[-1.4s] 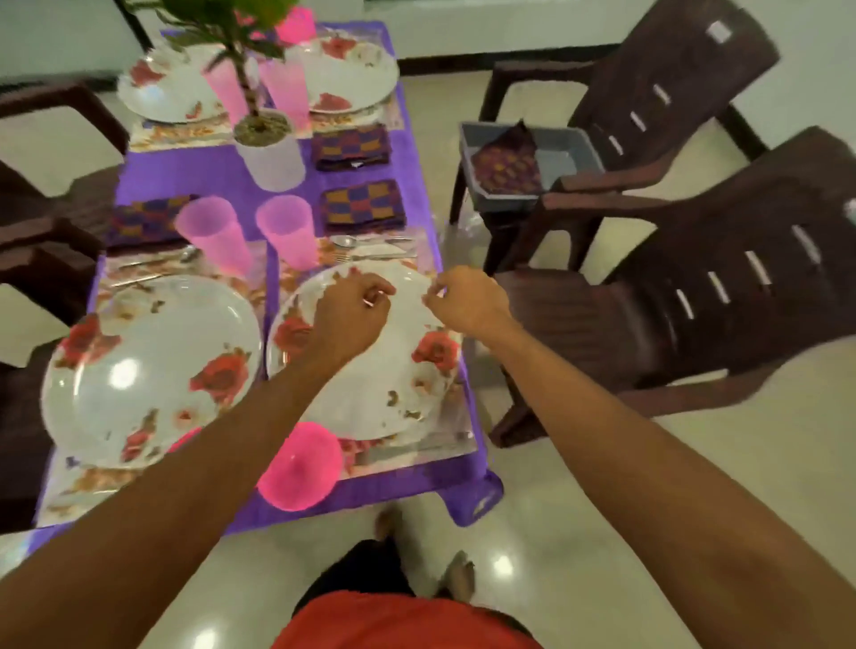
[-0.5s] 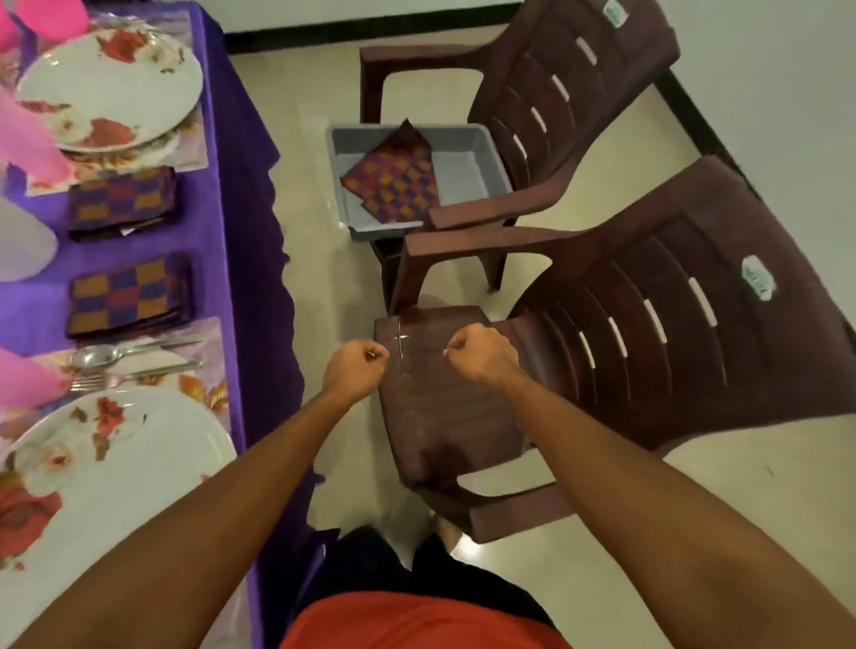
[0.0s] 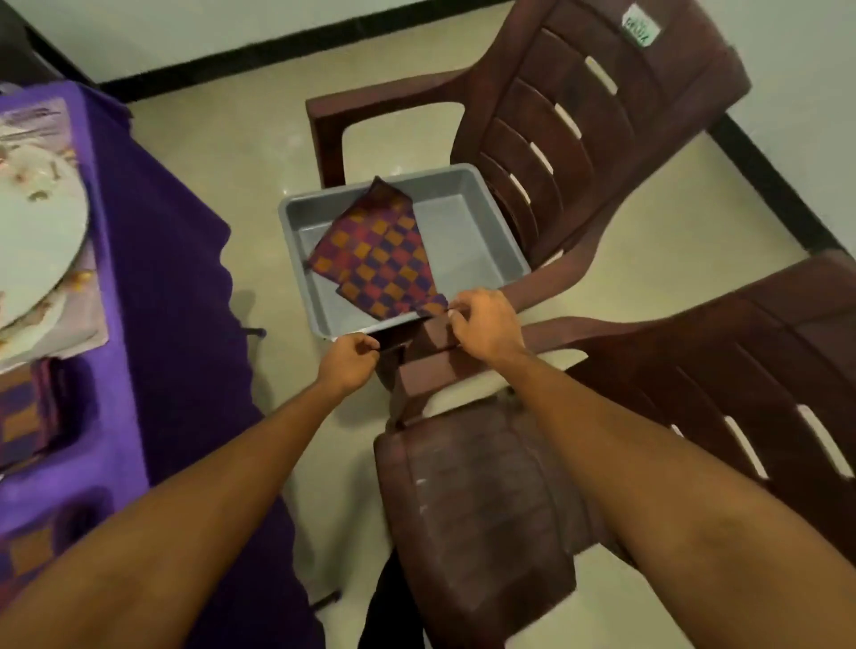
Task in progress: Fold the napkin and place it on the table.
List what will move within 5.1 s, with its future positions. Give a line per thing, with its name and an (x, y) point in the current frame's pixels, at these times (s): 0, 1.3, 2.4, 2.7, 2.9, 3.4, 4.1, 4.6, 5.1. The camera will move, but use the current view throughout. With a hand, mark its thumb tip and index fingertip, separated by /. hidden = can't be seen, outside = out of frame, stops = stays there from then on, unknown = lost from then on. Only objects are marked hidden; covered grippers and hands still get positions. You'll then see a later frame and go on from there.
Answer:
checkered cloth napkin: (379, 254) (391, 256) (405, 234) (370, 252) (345, 277) (324, 269) (382, 432) outside outside
left hand: (373, 352)/(379, 351) (399, 243)/(386, 243) (369, 171)/(365, 174) (307, 173)/(318, 175) (276, 171)/(288, 170) (167, 174)/(179, 165) (172, 404)/(165, 401) outside/(304, 644) outside
right hand: (451, 313)/(451, 312) (447, 264)/(453, 273) (442, 258)/(449, 245) (446, 246)/(439, 252) (429, 261)/(427, 271) (408, 271)/(407, 252) (528, 344)/(531, 329) outside outside

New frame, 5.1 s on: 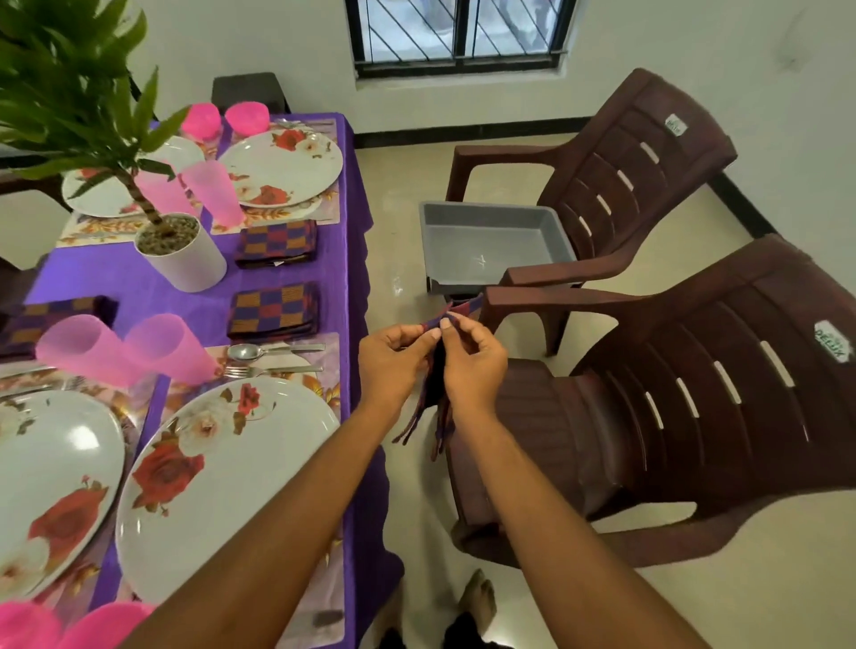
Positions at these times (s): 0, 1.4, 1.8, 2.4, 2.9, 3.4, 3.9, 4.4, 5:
checkered cloth napkin: (433, 375) (447, 396) (467, 402) (464, 379) (463, 406) (447, 421) (435, 476) (307, 561) outside
left hand: (435, 332)/(433, 328) (428, 383)/(434, 334) (442, 372)/(441, 366) (427, 346)/(423, 340) (441, 402)/(438, 364) (421, 410)/(426, 387) (423, 416)/(430, 408) (263, 518)/(283, 493) outside
right hand: (449, 325)/(450, 315) (481, 360)/(464, 348) (504, 362)/(491, 352) (492, 366)/(487, 350) (486, 380)/(493, 351) (487, 419)/(486, 409) (447, 450)/(442, 424) (306, 488)/(295, 451) outside

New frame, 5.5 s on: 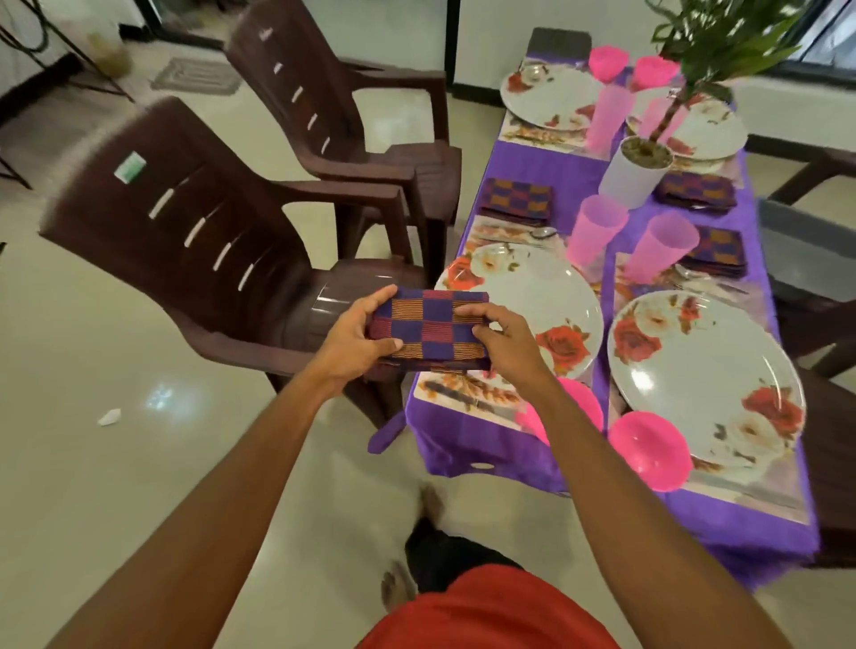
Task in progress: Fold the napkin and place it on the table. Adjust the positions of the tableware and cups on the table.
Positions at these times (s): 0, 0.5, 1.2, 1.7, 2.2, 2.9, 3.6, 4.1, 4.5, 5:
checkered cloth napkin: (429, 328) (452, 252) (526, 149) stops
white plate with roses: (528, 305) (528, 305) (528, 305) (528, 305) (528, 305) (528, 305) (508, 320) (509, 319) (513, 309) (512, 305)
left hand: (399, 344)/(392, 289) (427, 259)/(428, 215) (504, 158)/(506, 134) (514, 155)/(510, 132) (520, 154)/(519, 137) (530, 193)/(534, 197) (453, 297)/(444, 283) (440, 305)/(448, 298) (448, 293)/(442, 279) (495, 405)/(500, 392)
right hand: (479, 329)/(458, 313) (480, 261)/(480, 239) (548, 157)/(554, 139) (551, 158)/(557, 146) (543, 160)/(556, 149) (569, 184)/(566, 188) (602, 336)/(601, 342) (601, 323)/(601, 324) (595, 312)/(600, 311) (570, 379)/(561, 367)

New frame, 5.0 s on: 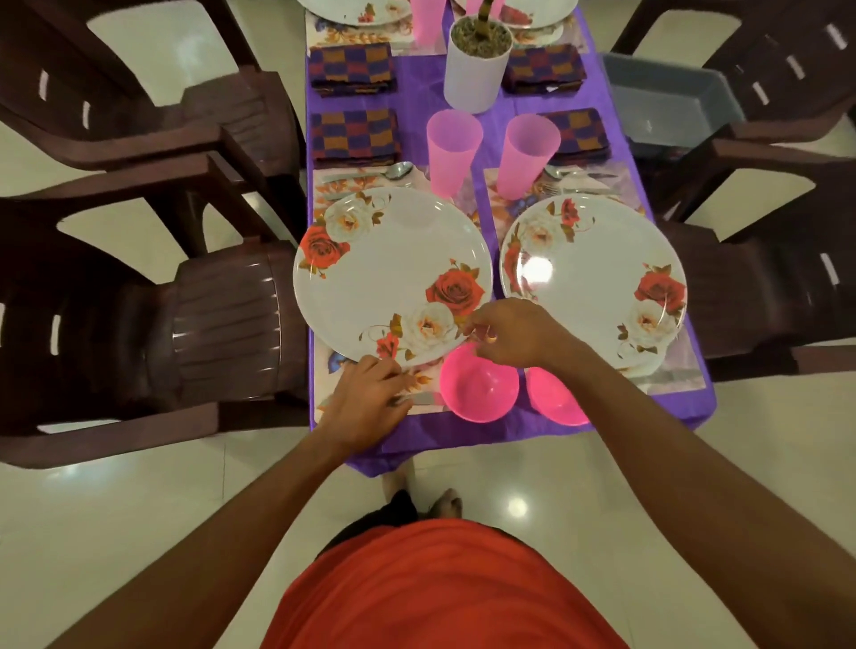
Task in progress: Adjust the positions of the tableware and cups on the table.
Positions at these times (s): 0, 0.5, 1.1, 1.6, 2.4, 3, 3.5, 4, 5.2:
steel table knife: (662, 379) (662, 379) (662, 379) (662, 379) (662, 379) (649, 381) (645, 381) (646, 380) (785, 370)
left hand: (408, 401)/(410, 382) (406, 396)/(409, 389) (397, 378)/(401, 370) (503, 299)/(492, 272) (518, 296)/(502, 265) (565, 357)/(563, 339) (549, 338)/(554, 331) (552, 334)/(552, 326) outside
right hand: (476, 345)/(463, 332) (485, 336)/(473, 336) (488, 334)/(482, 324) (615, 295)/(615, 283) (681, 263)/(678, 258) (653, 380)/(648, 369) (656, 376)/(643, 372) (656, 373)/(643, 368) outside

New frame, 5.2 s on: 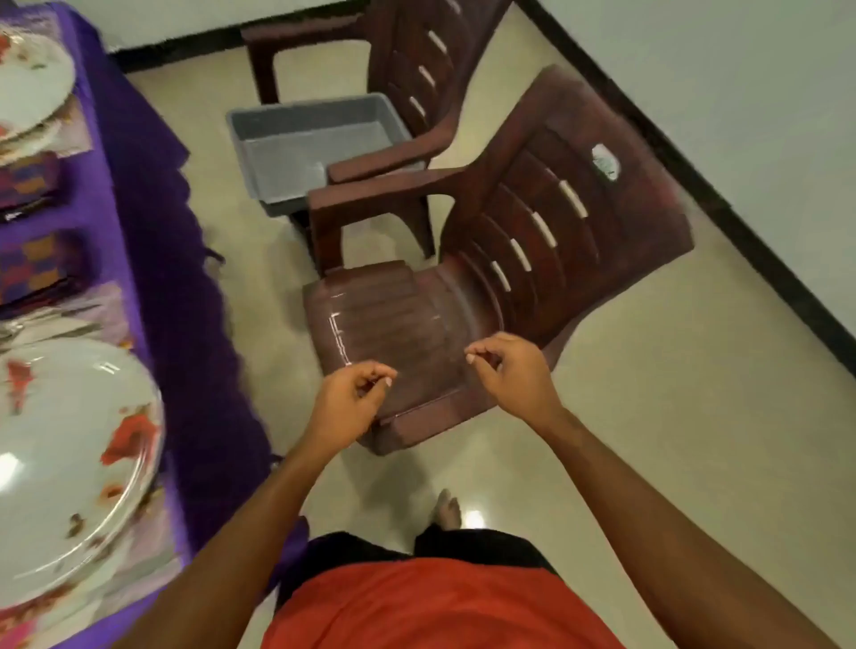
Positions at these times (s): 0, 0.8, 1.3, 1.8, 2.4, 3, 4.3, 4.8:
white plate with roses: (24, 83) (24, 83) (24, 83) (24, 83) (24, 83) (24, 83) outside (2, 88)
left hand: (390, 382)/(398, 379) (559, 127)/(560, 118) (511, 38)/(515, 30) outside outside outside (75, 74)/(88, 87) (80, 73)/(94, 81)
right hand: (472, 359)/(468, 355) (611, 100)/(602, 103) (543, 2)/(536, 6) outside outside outside outside outside

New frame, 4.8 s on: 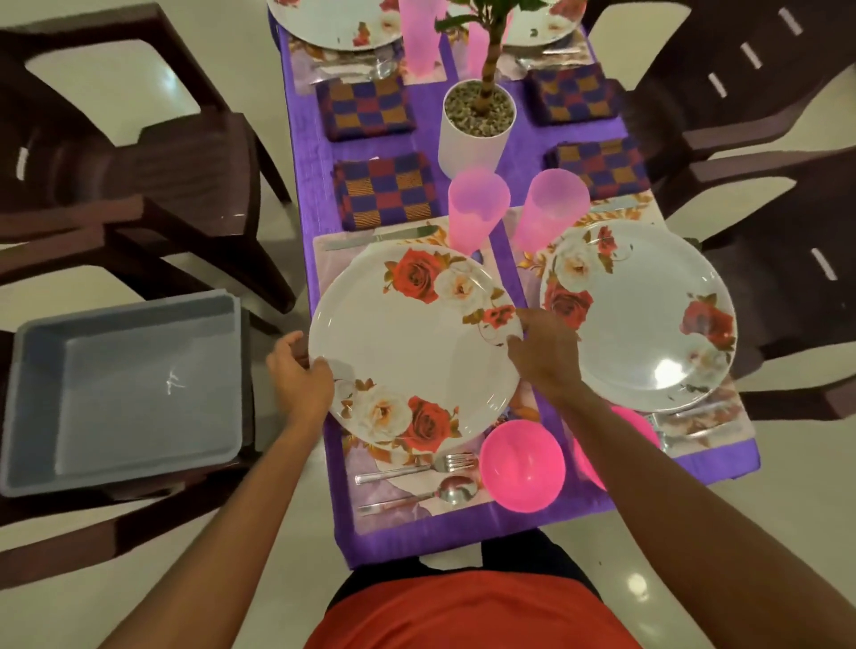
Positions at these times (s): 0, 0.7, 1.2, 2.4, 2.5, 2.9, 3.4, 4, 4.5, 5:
tall pink plastic cup: (550, 209) (542, 202) (538, 191) (546, 197) stops
steel fork: (695, 413) (695, 413) (695, 413) (695, 413) (695, 413) (695, 413) (694, 418) (722, 418) stops
steel spoon: (695, 432) (695, 432) (695, 432) (695, 432) (695, 432) (695, 432) (695, 432) (694, 441) (691, 438) (751, 458)
left hand: (321, 355)/(304, 334) (502, 237)/(447, 171) (509, 224)/(444, 166) (561, 334)/(536, 309) (567, 330)/(546, 312) (621, 407)/(607, 396) (592, 407)/(601, 398) (603, 403)/(598, 395) (592, 390)/(599, 383) (457, 444)/(462, 439)
right hand: (516, 340)/(514, 333) (531, 236)/(550, 155) (529, 234)/(547, 143) (710, 280)/(712, 265) (718, 280)/(724, 267) (711, 407)/(710, 402) (697, 415)/(687, 406) (693, 444)/(693, 425) (704, 445)/(697, 427) (610, 433)/(601, 414)

